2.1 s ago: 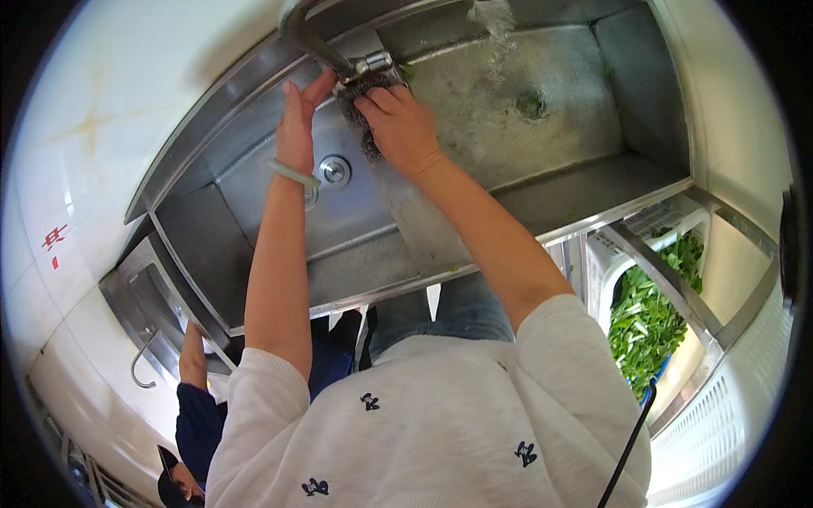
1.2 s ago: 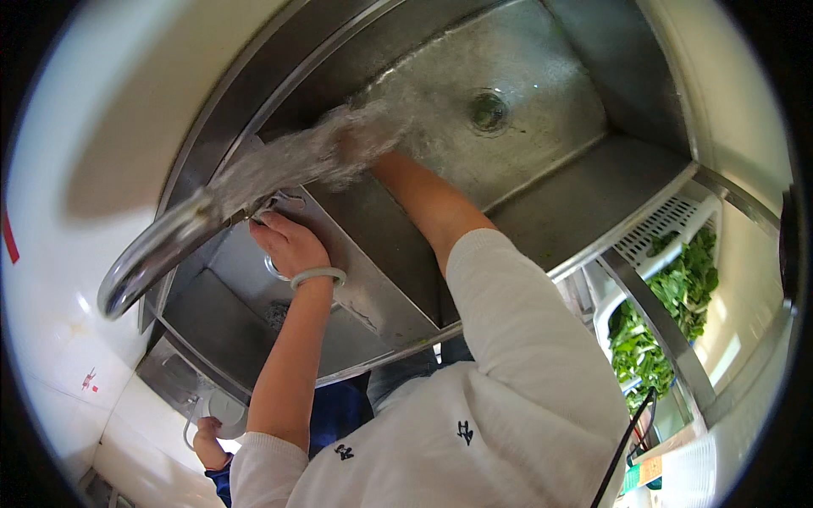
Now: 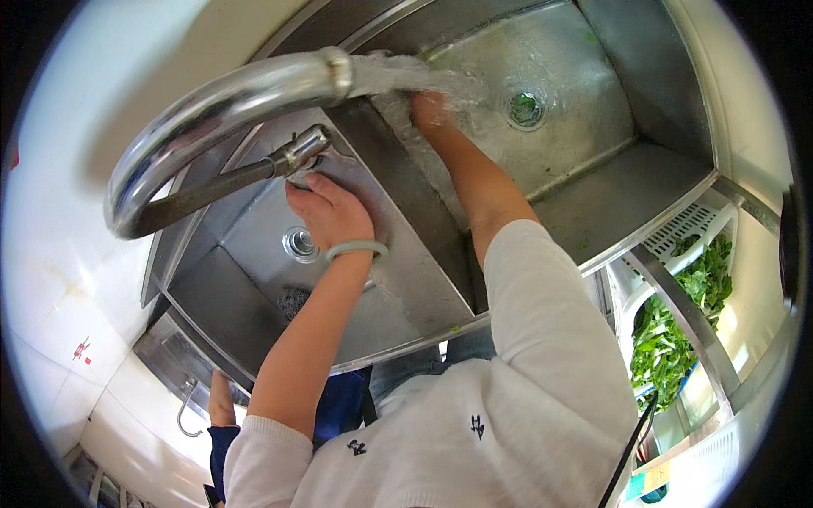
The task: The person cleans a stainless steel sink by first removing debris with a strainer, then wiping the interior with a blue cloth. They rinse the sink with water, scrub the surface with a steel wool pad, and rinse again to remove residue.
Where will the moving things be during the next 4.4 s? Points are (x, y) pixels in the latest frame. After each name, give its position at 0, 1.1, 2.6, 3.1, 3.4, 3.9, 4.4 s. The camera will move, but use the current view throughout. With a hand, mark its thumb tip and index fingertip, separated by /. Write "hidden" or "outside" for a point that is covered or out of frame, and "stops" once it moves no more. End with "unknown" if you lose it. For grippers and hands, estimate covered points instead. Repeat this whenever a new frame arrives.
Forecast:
steel wool pad: hidden hidden (400, 134) (444, 189) (472, 230) (465, 224) (463, 244)
left hand: (312, 175)/(290, 183) (319, 176)/(292, 183) (319, 174)/(294, 180) (318, 168)/(295, 178) (322, 160)/(303, 173) (320, 158)/(300, 174) (315, 162)/(297, 180)
right hand: (410, 105)/(411, 96) (388, 117)/(383, 102) (395, 128)/(385, 114) (454, 200)/(442, 193) (480, 245)/(477, 242) (478, 240)/(475, 236) (481, 257)/(471, 259)

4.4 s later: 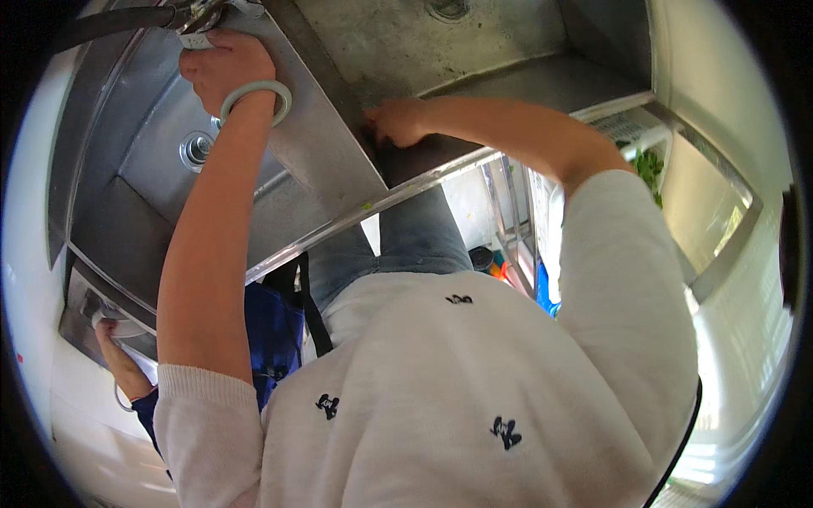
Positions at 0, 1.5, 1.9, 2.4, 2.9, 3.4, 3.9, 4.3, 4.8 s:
steel wool pad: (372, 127) (386, 61) (378, 78) (399, 166) (379, 119) (381, 118) (375, 113) (340, 60) (385, 109)
right hand: (393, 139)/(382, 144) (393, 60)/(364, 57) (390, 83)/(371, 77) (409, 172)/(391, 170) (391, 124)/(379, 126) (398, 122)/(379, 126) (378, 121)/(368, 109) (350, 61)/(339, 49) (393, 114)/(397, 111)

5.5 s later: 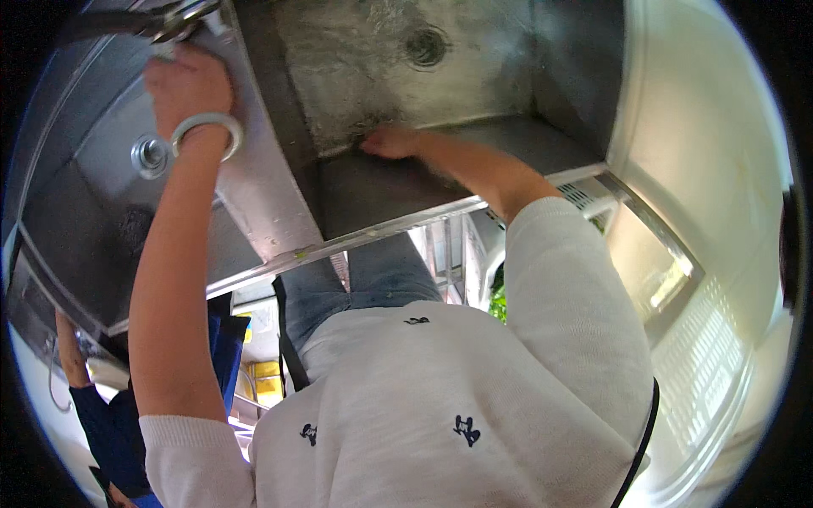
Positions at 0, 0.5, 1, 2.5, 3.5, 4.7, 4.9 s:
steel wool pad: (366, 140) (541, 104) (590, 154) (519, 79) (593, 164) (605, 138) (574, 143)
right hand: (370, 148)/(371, 144) (528, 122)/(532, 118) (577, 146)/(580, 146) (518, 94)/(517, 82) (589, 157)/(590, 154) (603, 147)/(607, 134) (571, 147)/(579, 145)

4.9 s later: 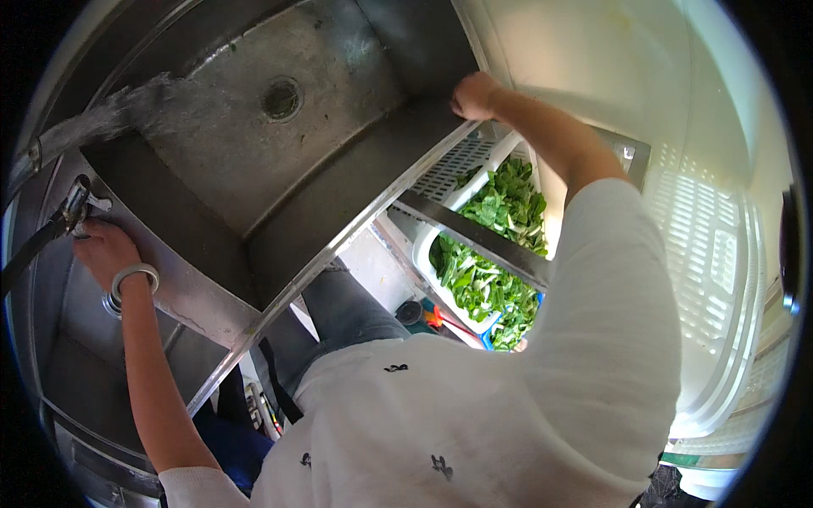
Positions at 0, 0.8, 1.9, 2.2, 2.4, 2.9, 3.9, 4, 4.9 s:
steel wool pad: (459, 102) (267, 154) (267, 154) (267, 154) (267, 154) (269, 151) (271, 143) (264, 150) (368, 57)
left hand: (88, 219)/(88, 240) (235, 126)/(226, 127) (490, 40)/(489, 43) (247, 67)/(256, 66) (227, 79)/(238, 79) (443, 104)/(451, 100) (301, 150)/(290, 124) (283, 161)/(266, 136) (383, 81)/(387, 70)
right hand: (455, 107)/(464, 101) (367, 154)/(375, 155) (363, 170)/(364, 170) (364, 171)/(364, 171) (362, 171)/(364, 173) (365, 173)/(367, 172) stops

